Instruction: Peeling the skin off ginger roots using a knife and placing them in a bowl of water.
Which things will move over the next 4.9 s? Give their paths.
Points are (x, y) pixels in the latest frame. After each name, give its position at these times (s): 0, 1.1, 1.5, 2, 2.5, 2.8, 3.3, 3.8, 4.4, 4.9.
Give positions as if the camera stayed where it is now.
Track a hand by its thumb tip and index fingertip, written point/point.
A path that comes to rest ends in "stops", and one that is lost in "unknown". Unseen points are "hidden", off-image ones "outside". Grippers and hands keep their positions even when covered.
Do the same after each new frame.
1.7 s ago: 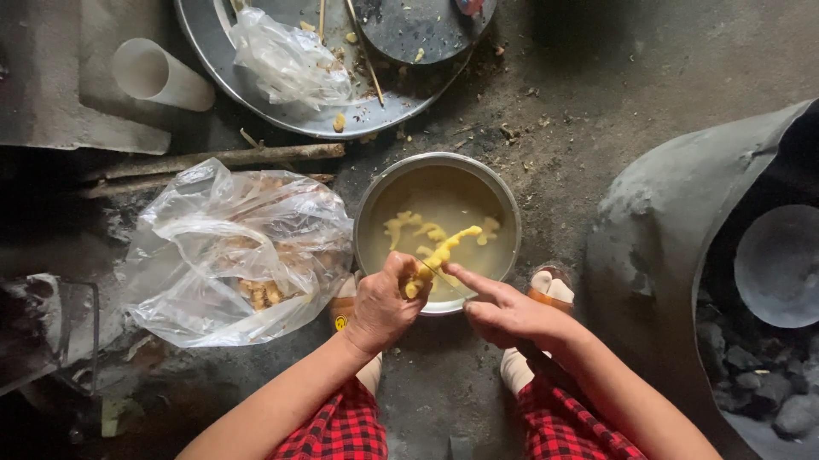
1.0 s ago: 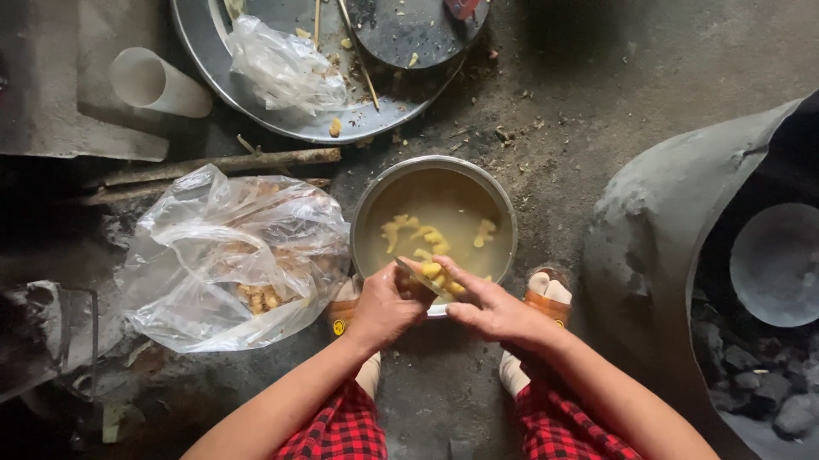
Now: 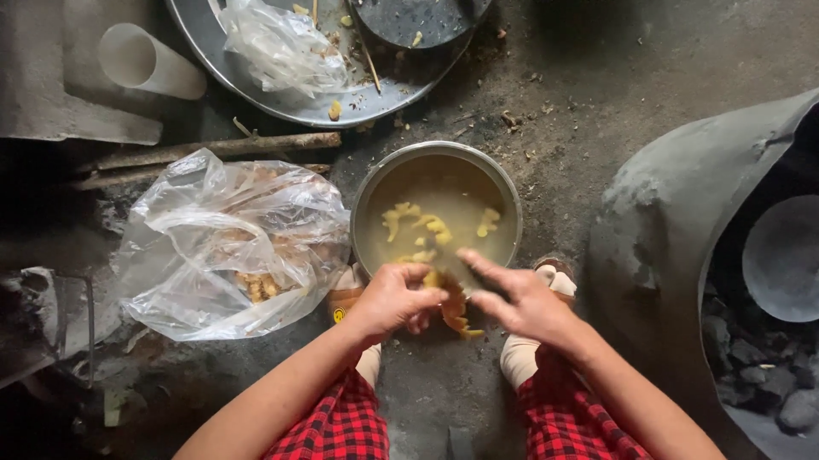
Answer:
knife with dark handle: (525, 322) (543, 309) (517, 325) (523, 315) (520, 299) (544, 296) (484, 255) (488, 273) (526, 266) (493, 281)
large ginger root with a long curved tip: (443, 294) (444, 245) (452, 254) (441, 259) (451, 271) (438, 271) (413, 254) (405, 248) (421, 261) (412, 279)
left hand: (444, 297)/(442, 280) (432, 273)/(425, 252) (443, 292)/(445, 260) (437, 296)/(434, 258) (426, 275)/(447, 256) (423, 279)/(443, 263) (426, 284)/(421, 263) (413, 275)/(411, 254) (423, 294)/(428, 275) (414, 307)/(423, 296)
right hand: (473, 298)/(461, 251) (510, 269)/(497, 227) (489, 296)/(471, 258) (489, 299)/(473, 244) (506, 282)/(484, 237) (501, 276)/(492, 225) (451, 241)/(463, 197) (460, 242)/(449, 215) (509, 227)/(484, 217) (464, 275)/(446, 266)

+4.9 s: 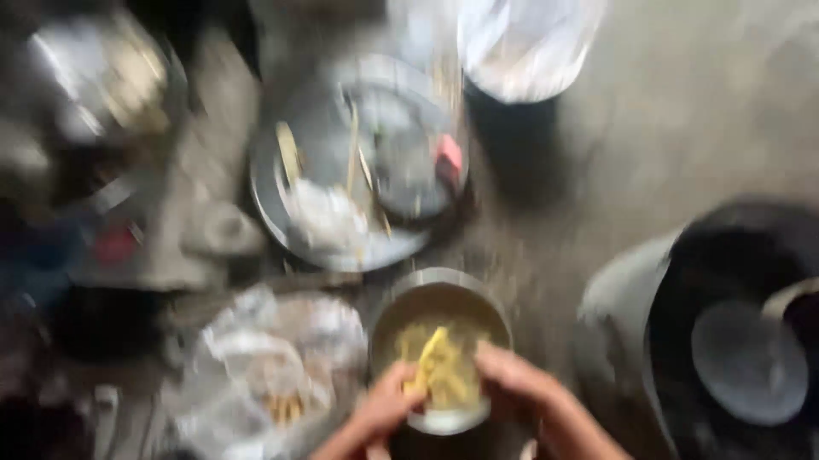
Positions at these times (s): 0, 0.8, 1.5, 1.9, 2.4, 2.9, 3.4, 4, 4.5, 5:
knife with dark handle: (498, 361) (458, 382) (491, 379) (487, 398) (483, 403) (506, 389) (484, 398) (487, 402) (485, 398) (492, 400)
large ginger root with a long curved tip: (426, 363) (438, 337) (425, 338) (440, 335) (434, 327) (430, 332) (434, 331) (427, 331) (430, 333) (416, 371)
left hand: (428, 389)/(436, 379) (436, 371)/(445, 350) (411, 364)/(406, 340) (418, 360)/(421, 339) (431, 365)/(420, 332) (428, 367)/(414, 343) (422, 363)/(411, 355) (421, 362)/(407, 353) (416, 359)/(406, 354) (410, 348)/(417, 324)
right hand: (473, 358)/(456, 350) (447, 379)/(432, 346) (478, 361)/(455, 342) (462, 386)/(439, 346) (456, 388)/(453, 324) (480, 364)/(470, 314) (456, 378)/(441, 334) (456, 378)/(445, 334) (458, 378)/(446, 333) (469, 410)/(446, 346)

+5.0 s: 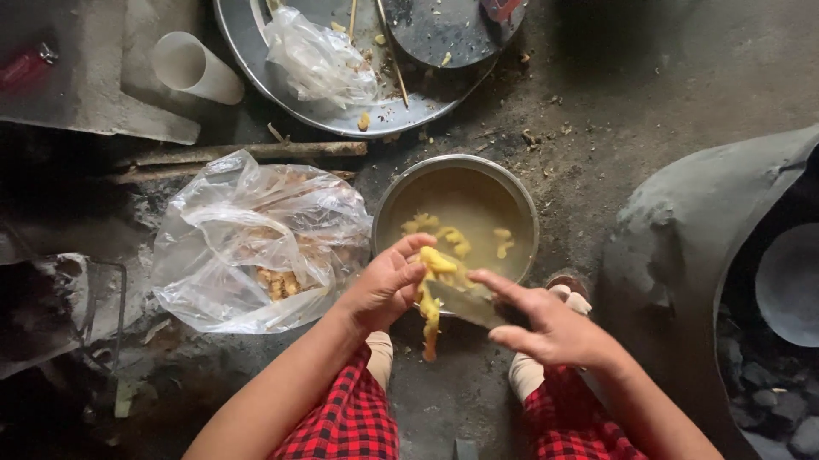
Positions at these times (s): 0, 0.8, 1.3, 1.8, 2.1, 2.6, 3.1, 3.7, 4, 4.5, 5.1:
knife with dark handle: (518, 326) (494, 326) (495, 323) (495, 320) (499, 319) (506, 318) (513, 303) (549, 265) (508, 265) (546, 267) (503, 298)
large ginger root with a long curved tip: (431, 289) (432, 281) (431, 279) (436, 281) (440, 284) (444, 291) (426, 283) (444, 223) (438, 230) (431, 252) (443, 261)
left hand: (427, 265)/(434, 240) (432, 250)/(446, 246) (428, 248)/(442, 248) (431, 252)/(446, 252) (434, 254)/(447, 256) (445, 253)/(457, 258) (438, 271)/(431, 252) (453, 226)/(443, 203) (445, 241)/(448, 213) (436, 247)/(435, 235) (445, 265)/(447, 247)
right hand: (491, 333)/(471, 266) (462, 337)/(462, 262) (462, 335)/(462, 262) (460, 333)/(463, 260) (464, 328)/(468, 259) (469, 316)/(461, 267) (474, 254)/(468, 230) (519, 225)/(508, 191) (483, 238)/(467, 213) (513, 238)/(502, 214) (477, 264)/(463, 242)

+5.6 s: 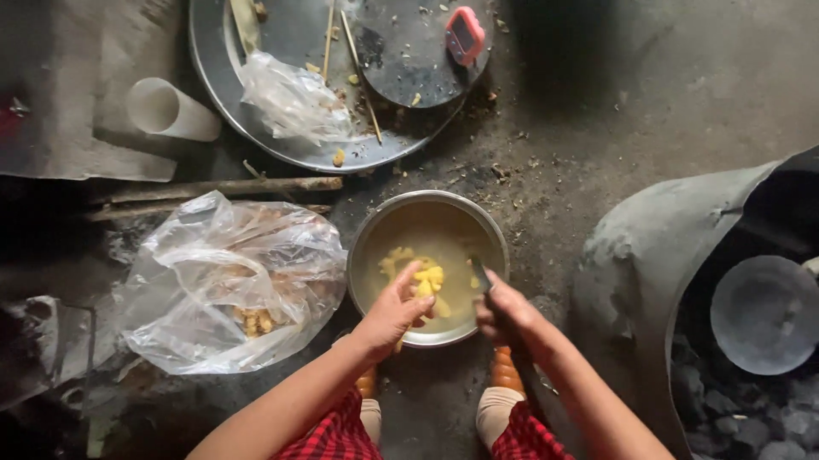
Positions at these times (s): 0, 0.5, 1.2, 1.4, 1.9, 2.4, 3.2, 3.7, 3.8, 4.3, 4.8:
knife with dark handle: (509, 330) (519, 334) (504, 334) (527, 332) (519, 374) (510, 380) (495, 358) (496, 364) (494, 361) (513, 354) (493, 360)
large ginger root with a long curved tip: (422, 289) (426, 303) (443, 312) (448, 322) (436, 365) (437, 371) (435, 337) (443, 349) (444, 345) stops
left hand: (435, 301)/(416, 263) (439, 318)/(434, 291) (450, 327)/(457, 306) (445, 334)/(451, 306) (421, 376)/(450, 361) (424, 373)/(446, 363) (438, 331)/(457, 307) (454, 353)/(459, 314) (455, 346)/(457, 314) (449, 337)/(452, 308) (449, 338)/(447, 309)
right hand: (491, 289)/(474, 262) (498, 272)/(474, 294) (491, 322)/(464, 295) (520, 321)/(493, 288) (498, 383)/(456, 346) (495, 383)/(445, 342) (468, 358)/(463, 300) (468, 368)/(455, 310) (462, 364)/(450, 304) (498, 332)/(482, 286) (467, 353)/(452, 305)

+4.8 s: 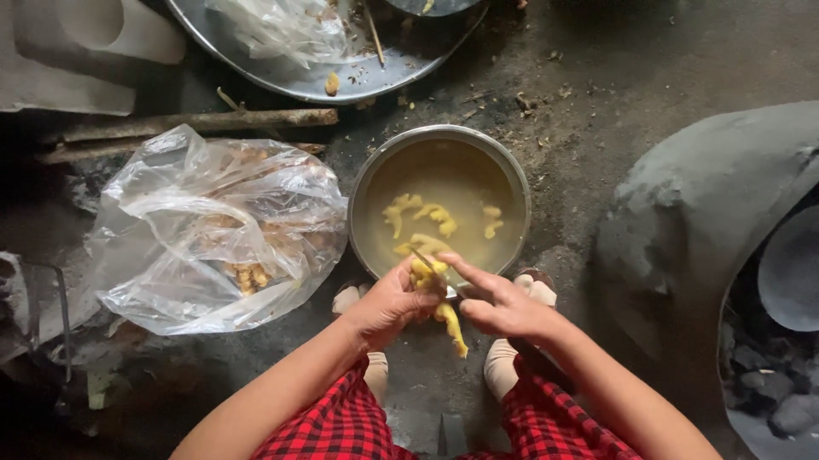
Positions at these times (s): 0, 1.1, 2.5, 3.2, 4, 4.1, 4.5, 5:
knife with dark handle: (489, 317) (475, 314) (513, 271) (523, 283) (516, 299) (499, 302) (497, 292) (495, 301)
large ginger root with a long curved tip: (438, 296) (417, 238) (426, 176) stops
small knobby yellow ginger piece: (438, 215) (438, 215) (438, 215) (438, 215) (447, 237) (452, 244) (443, 252) (439, 254)
left hand: (440, 297)/(439, 264) (414, 252)/(402, 236) (407, 224)/(385, 175) (412, 254)/(415, 242) (449, 255)/(444, 225) (455, 265)/(451, 235) (450, 271)/(449, 248) (447, 279)/(437, 255)
right hand: (461, 311)/(444, 260) (451, 259)/(443, 228) (483, 226)/(487, 211) (502, 240)/(493, 221) (488, 261)/(479, 224) (472, 270)/(465, 230) (476, 271)/(454, 238) (464, 272)/(446, 237)

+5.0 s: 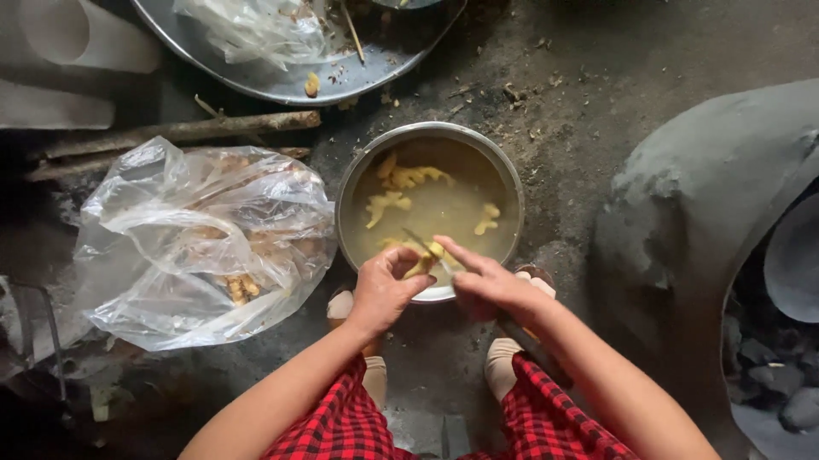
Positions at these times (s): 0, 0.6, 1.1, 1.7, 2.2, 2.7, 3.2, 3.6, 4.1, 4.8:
knife with dark handle: (486, 302) (523, 280) (507, 293) (509, 279) (512, 298) (490, 304) (499, 310) (482, 293) (527, 303) (522, 285)
small knobby yellow ginger piece: (426, 257) (428, 230) stops
small pale branched ginger piece: (384, 204) (393, 203) (418, 242) (429, 266) (426, 278) (426, 267) (432, 257) (433, 259) stops
left hand: (437, 281)/(426, 257) (389, 219)/(393, 202) (423, 251)/(429, 247) (425, 284)/(429, 259) (410, 285)/(422, 272) (413, 272)/(430, 259) (418, 260)/(427, 252) (439, 275)/(434, 265) (415, 251)/(443, 259) (436, 280)/(441, 256)
right hand: (454, 273)/(434, 238) (499, 237)/(492, 213) (472, 269)/(468, 223) (492, 261)/(470, 235) (485, 276)/(449, 259) (460, 309)/(442, 255) (462, 304)/(450, 245) (449, 293)/(439, 245) (487, 274)/(481, 216) (505, 258)/(487, 221)

